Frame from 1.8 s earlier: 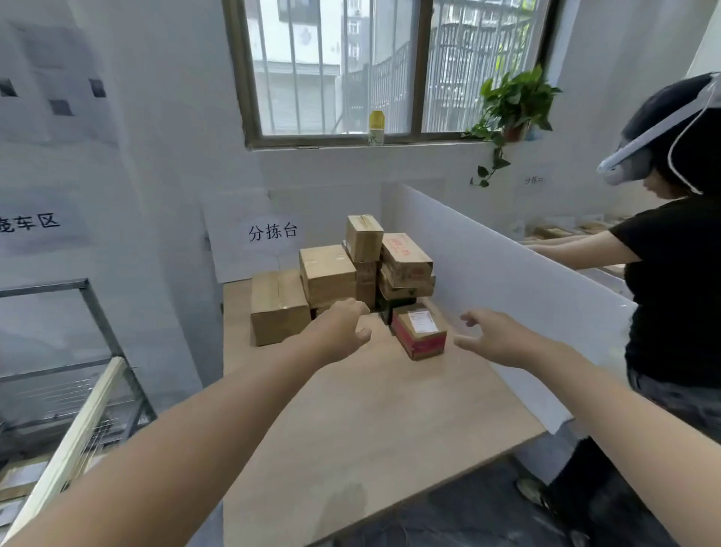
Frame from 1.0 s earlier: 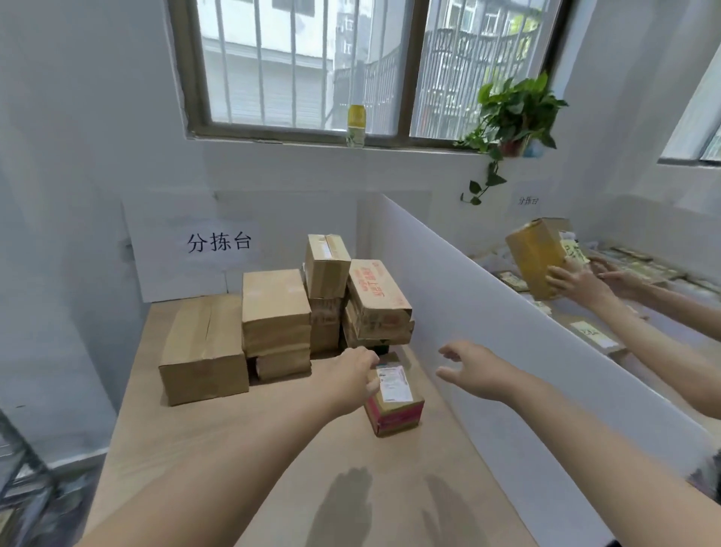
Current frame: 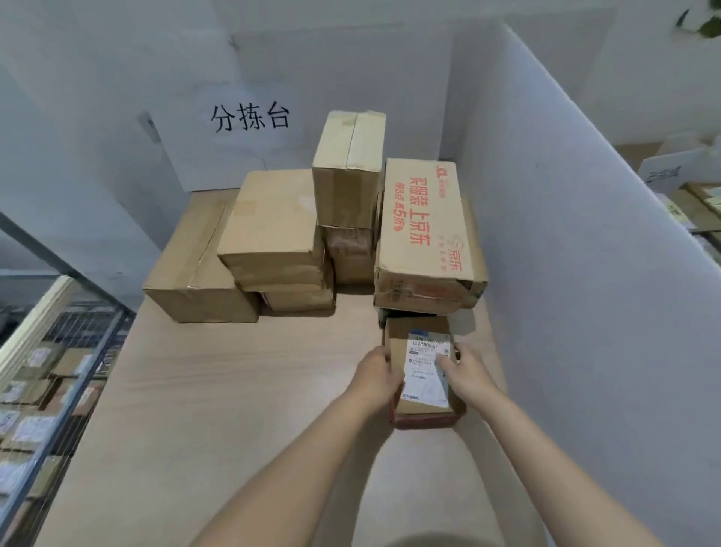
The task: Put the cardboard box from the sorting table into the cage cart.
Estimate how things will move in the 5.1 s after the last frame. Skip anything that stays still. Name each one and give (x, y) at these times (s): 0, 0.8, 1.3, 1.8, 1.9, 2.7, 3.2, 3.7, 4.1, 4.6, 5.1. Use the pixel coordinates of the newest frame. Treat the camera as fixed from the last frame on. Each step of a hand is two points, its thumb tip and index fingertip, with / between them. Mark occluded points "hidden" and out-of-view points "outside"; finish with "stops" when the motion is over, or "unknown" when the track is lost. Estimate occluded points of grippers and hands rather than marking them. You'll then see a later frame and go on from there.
small cardboard box with pink sides: (421, 371) (301, 410) outside outside outside outside outside outside outside outside outside
left hand: (402, 365)/(393, 357) (262, 428)/(258, 419) outside unknown
right hand: (440, 357)/(438, 351) (314, 407)/(312, 396) outside outside outside outside outside outside outside outside outside

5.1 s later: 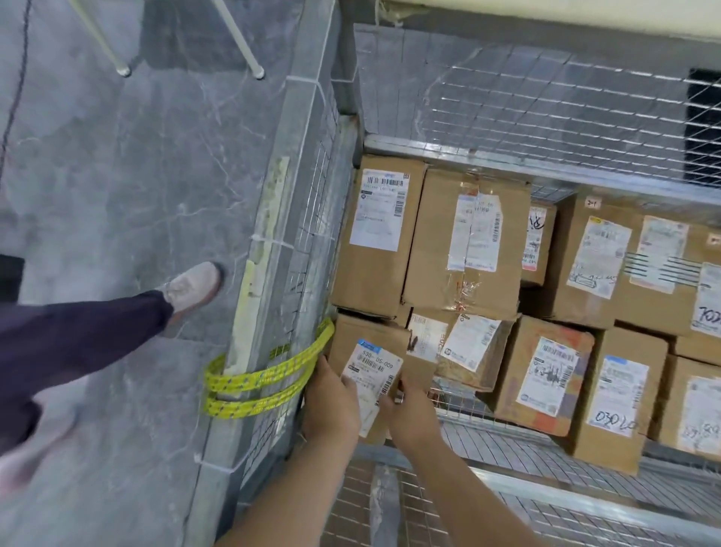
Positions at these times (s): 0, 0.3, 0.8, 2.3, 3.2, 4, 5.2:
left hand: (342, 374)/(326, 357) (345, 369)/(330, 351) (330, 376)/(322, 340) unknown
right hand: (384, 396)/(384, 374) (393, 378)/(389, 370) (391, 389)/(379, 378) unknown

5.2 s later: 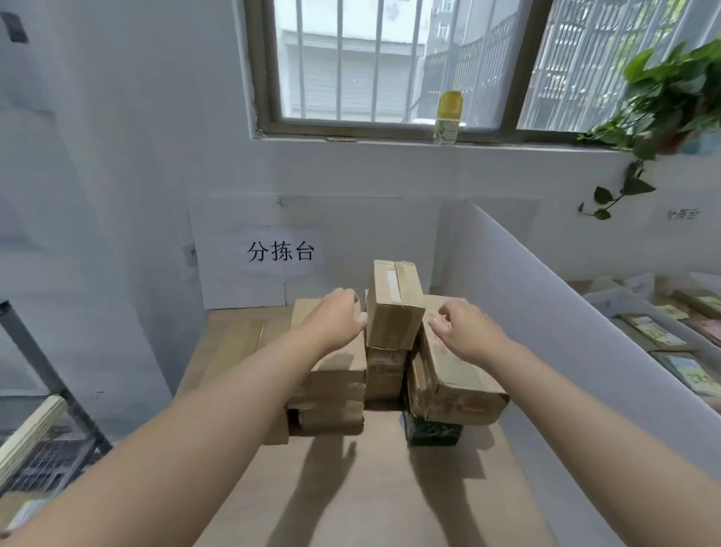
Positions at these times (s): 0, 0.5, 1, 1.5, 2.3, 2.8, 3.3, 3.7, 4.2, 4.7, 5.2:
small narrow taped cardboard box: (394, 303) (392, 302) (373, 264) (317, 305) (216, 418) (234, 401) (251, 434) (229, 466) (224, 455) (215, 450) (184, 493)
left hand: (363, 311)/(355, 299) (379, 290)/(378, 306) (356, 269)/(359, 278) (262, 321)/(254, 304) (127, 485)/(128, 440) (145, 485)/(140, 421) (144, 463)/(154, 478) (106, 462)/(122, 492) (115, 484)/(129, 498) (121, 498)/(126, 474) outside/(123, 514)
right hand: (432, 317)/(440, 325) (412, 285)/(413, 304) (417, 262)/(404, 259) (317, 327)/(340, 314) (254, 440)/(246, 425) (277, 395)/(258, 427) (276, 432)/(265, 463) (256, 457)/(256, 468) (242, 462)/(239, 468) (208, 504)/(242, 461) (177, 534)/(212, 482)

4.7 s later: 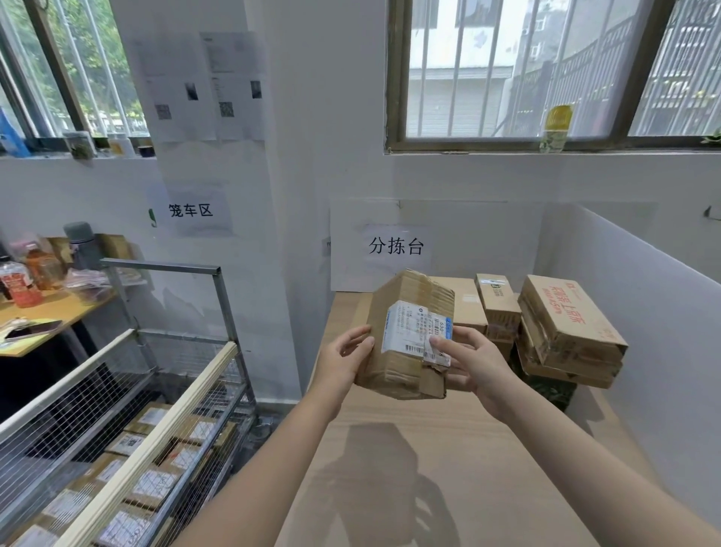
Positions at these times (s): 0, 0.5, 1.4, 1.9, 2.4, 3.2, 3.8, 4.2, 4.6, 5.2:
small narrow taped cardboard box: (407, 335) (394, 354) (319, 463) outside outside outside outside outside outside outside
left hand: (372, 338)/(372, 326) (376, 344)/(374, 346) (289, 476)/(282, 475) outside outside outside outside outside outside outside
right hand: (429, 338)/(437, 330) (413, 351)/(420, 339) (331, 456)/(327, 433) (140, 545)/(139, 514) outside outside outside outside outside outside

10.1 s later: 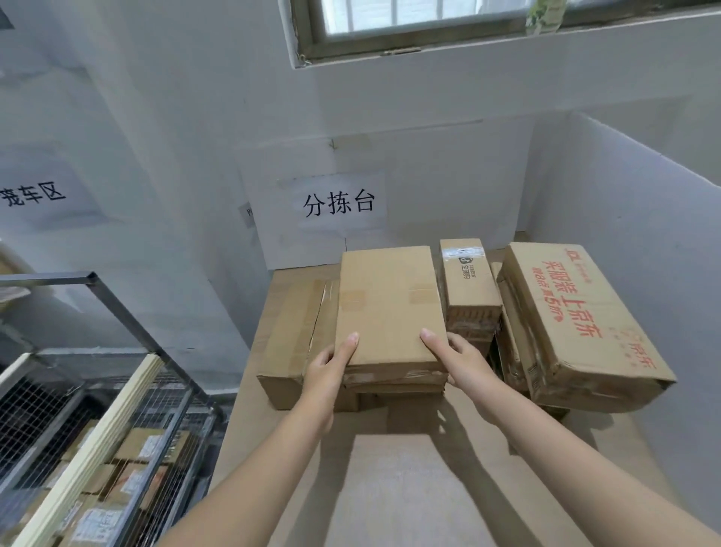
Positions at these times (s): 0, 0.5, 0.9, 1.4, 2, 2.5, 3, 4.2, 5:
large plain cardboard box: (390, 314) (371, 296) (383, 318) (324, 405) (331, 453) (354, 443) (356, 439) (400, 462) (417, 458)
left hand: (360, 333)/(357, 343) (306, 394)/(314, 368) outside/(254, 459) outside/(158, 530) outside/(226, 515) outside/(228, 490) (223, 541)/(256, 524) outside/(298, 528) outside/(292, 512)
right hand: (423, 325)/(432, 330) (441, 377)/(440, 332) (529, 438)/(495, 414) outside/(403, 483) outside/(357, 479) (459, 428)/(391, 463) (427, 519)/(406, 463) (465, 510)/(457, 480) (531, 538)/(533, 473)

